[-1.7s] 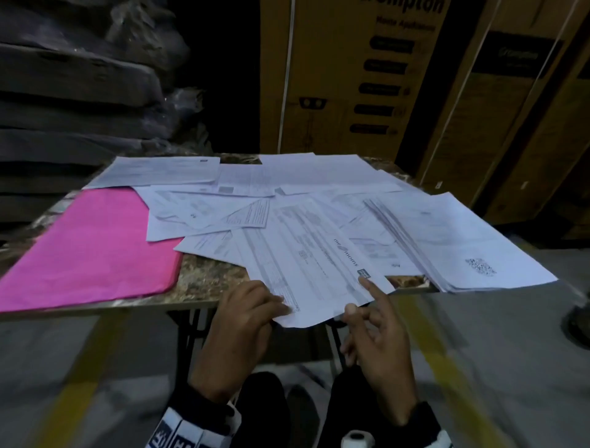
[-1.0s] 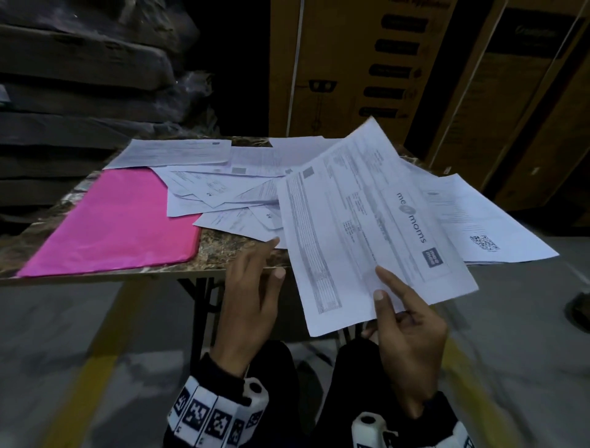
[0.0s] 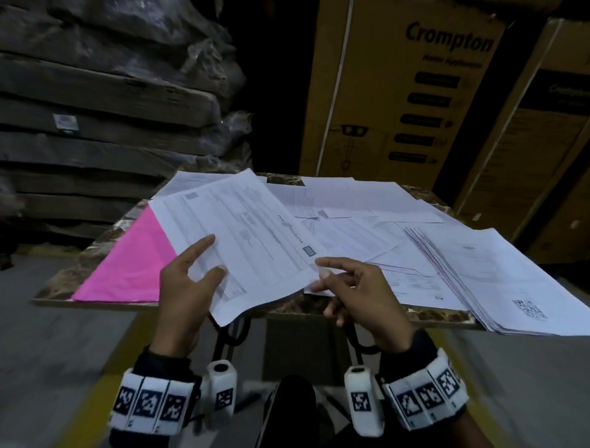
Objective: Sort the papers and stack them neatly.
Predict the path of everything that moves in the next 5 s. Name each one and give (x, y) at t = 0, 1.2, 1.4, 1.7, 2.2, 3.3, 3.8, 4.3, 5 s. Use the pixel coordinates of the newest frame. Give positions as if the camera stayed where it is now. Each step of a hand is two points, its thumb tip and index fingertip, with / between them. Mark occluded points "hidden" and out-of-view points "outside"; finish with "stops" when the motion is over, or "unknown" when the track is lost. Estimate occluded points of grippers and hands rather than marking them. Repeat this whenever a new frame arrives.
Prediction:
me n moms invoice sheet: (242, 242) (219, 267) (223, 257) (226, 251) (226, 247) (224, 245) (233, 268) (168, 240) (119, 246)
white printed form with small QR code: (288, 199) (283, 199) (286, 198) (285, 200) (286, 201) (276, 203) (261, 214) (229, 245) (209, 246)
left hand: (223, 266)/(216, 234) (205, 274)/(186, 260) (206, 258)/(187, 244) (213, 252)/(194, 242) (205, 259)/(191, 247) (206, 261)/(190, 246) (215, 268)/(205, 259) (217, 273)/(209, 244) (184, 264)/(180, 255)
right hand: (326, 271)/(319, 261) (277, 234)/(292, 225) (275, 229)/(293, 221) (282, 230)/(292, 217) (285, 235)/(287, 219) (303, 222)/(294, 210) (304, 263)/(282, 244) (256, 284)/(222, 289) (281, 217)/(273, 210)

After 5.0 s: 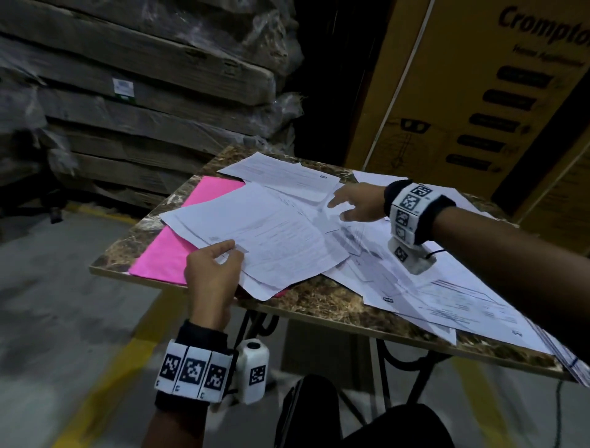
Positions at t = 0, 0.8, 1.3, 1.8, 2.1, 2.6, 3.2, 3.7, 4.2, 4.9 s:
white printed form with small QR code: (263, 236) (268, 239) (294, 281) (264, 244) (294, 256) hidden hidden hidden hidden hidden
me n moms tax invoice sheet: (281, 176) (289, 172) (359, 237) (385, 281) (436, 326) (462, 363) (577, 362) outside outside (569, 294)
left hand: (238, 251)/(234, 241) (245, 261)/(232, 239) (273, 267)/(270, 242) (312, 289)/(301, 255) (328, 317)/(337, 290) (343, 347)/(353, 320) (353, 330)/(374, 298) (397, 268)/(387, 202) (389, 279)/(391, 223) (374, 260)/(372, 252)
right hand: (341, 214)/(330, 204) (331, 194)/(324, 183) (361, 250)/(343, 240) (359, 343)/(337, 337) (405, 357)/(395, 357) (445, 352)/(443, 327) (470, 362)/(465, 355) (472, 315)/(472, 302) (468, 311)/(471, 294) (505, 312)/(479, 299)

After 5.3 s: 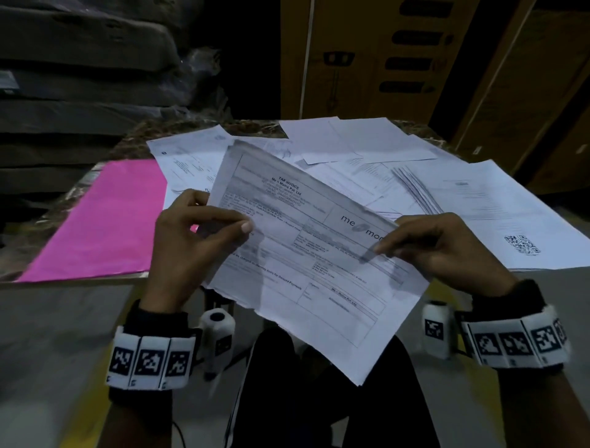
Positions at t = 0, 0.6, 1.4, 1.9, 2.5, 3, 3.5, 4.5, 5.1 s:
me n moms tax invoice sheet: (309, 254) (319, 201) (332, 196) (401, 186) (439, 176) (497, 172) (507, 206) (505, 215) (505, 215)
left hand: (250, 226)/(244, 215) (241, 197)/(236, 180) (271, 218)/(272, 201) (349, 238)/(346, 208) (412, 261)/(413, 219) (460, 229)/(468, 193) (484, 221)/(476, 208) (487, 249)/(465, 240) (377, 258)/(382, 241)
right hand: (394, 252)/(378, 251) (414, 227)/(408, 228) (424, 219)/(409, 214) (467, 242)/(470, 208) (472, 259)/(501, 226) (570, 227)/(584, 200) (566, 233)/(578, 211) (545, 256)/(582, 220) (440, 273)/(457, 236)

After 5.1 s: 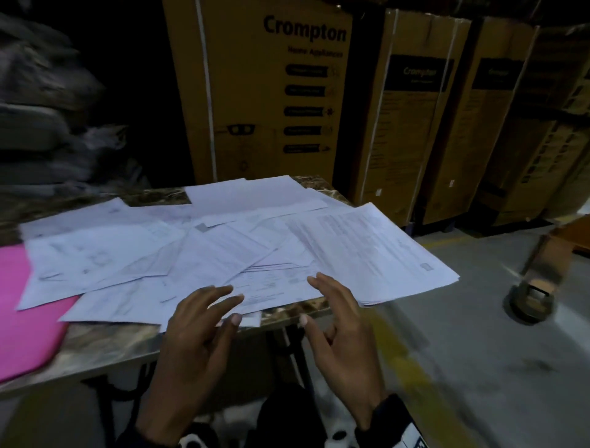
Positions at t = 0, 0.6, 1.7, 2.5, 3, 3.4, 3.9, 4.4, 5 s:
printed sheet with large QR code: (217, 259) (217, 259) (205, 290) (211, 336) (216, 303) (149, 283) (52, 268) (66, 288) (80, 291)
white form with round blue stamp: (103, 246) (103, 246) (103, 246) (103, 246) (103, 246) (103, 246) (103, 246) (103, 246) (139, 230)
left hand: (242, 317)/(250, 298) (176, 335)/(190, 315) (159, 357)/(176, 344) (116, 403)/(100, 359) (127, 367)/(137, 323) (93, 334)/(87, 300) (1, 312)/outside (12, 317)/outside (19, 319)/outside
right hand: (308, 319)/(312, 282) (220, 317)/(218, 287) (244, 325)/(246, 301) (259, 361)/(248, 342) (276, 377)/(264, 363) (224, 309)/(218, 291) (157, 234)/(162, 228) (152, 238)/(166, 231) (158, 247)/(155, 241)

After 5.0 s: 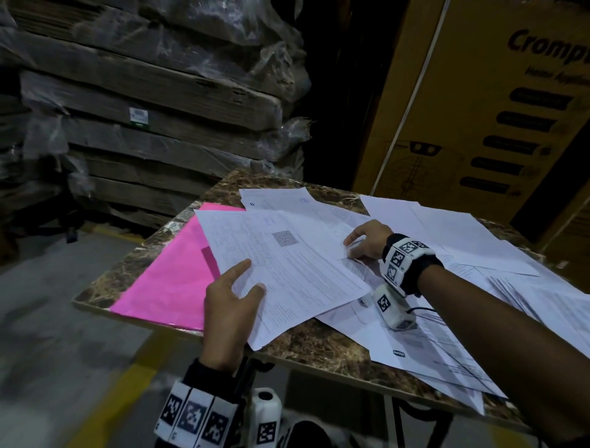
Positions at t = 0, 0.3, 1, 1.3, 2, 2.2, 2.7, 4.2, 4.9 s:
printed sheet with large QR code: (281, 270) (280, 271) (299, 284) (303, 322) (264, 332) (263, 334) (267, 335) stops
white form with round blue stamp: (323, 226) (324, 212) (387, 196) (337, 263) (289, 275) (279, 271) (266, 264) (264, 267) (257, 267)
left hand: (258, 284)/(247, 259) (259, 286)/(249, 259) (269, 291)/(262, 266) (260, 260)/(272, 266) (243, 289)/(251, 262) (244, 284)/(248, 266) (255, 284)/(240, 260) stops
right hand: (350, 254)/(348, 248) (367, 221)/(366, 216) (434, 217)/(437, 205) (393, 276)/(393, 266) (377, 246)/(380, 260) (365, 232)/(366, 238) (330, 239)/(331, 239) (328, 238)/(327, 239) (321, 244)/(323, 237)

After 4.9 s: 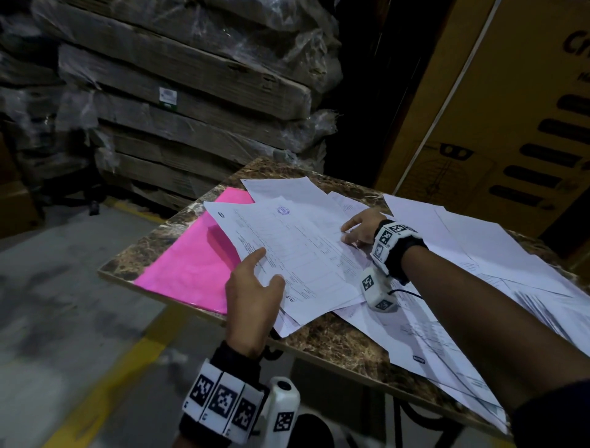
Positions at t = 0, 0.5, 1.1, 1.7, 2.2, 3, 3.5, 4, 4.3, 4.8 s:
white form with round blue stamp: (286, 256) (290, 258) (321, 271) (361, 280) (332, 274) hidden hidden hidden hidden hidden
white sheet with faint print: (300, 199) (322, 199) (401, 256) (560, 253) (537, 297) (390, 317) (338, 277) (300, 271) (320, 282) (500, 314)
left hand: (275, 275)/(263, 245) (275, 277)/(264, 246) (288, 285)/(285, 251) (324, 289)/(327, 254) (330, 295)/(319, 261) (335, 298)/(332, 258) (293, 276)/(290, 251) (263, 280)/(257, 254) (272, 281)/(267, 254) (381, 296)/(389, 243)
right hand: (342, 240)/(344, 234) (369, 213)/(364, 211) (440, 250)/(424, 246) (569, 258)/(560, 231) (518, 291)/(515, 274) (418, 334)/(424, 314) (426, 297)/(427, 291) (385, 274)/(391, 280) (385, 263)/(387, 277) (480, 292)/(488, 261)

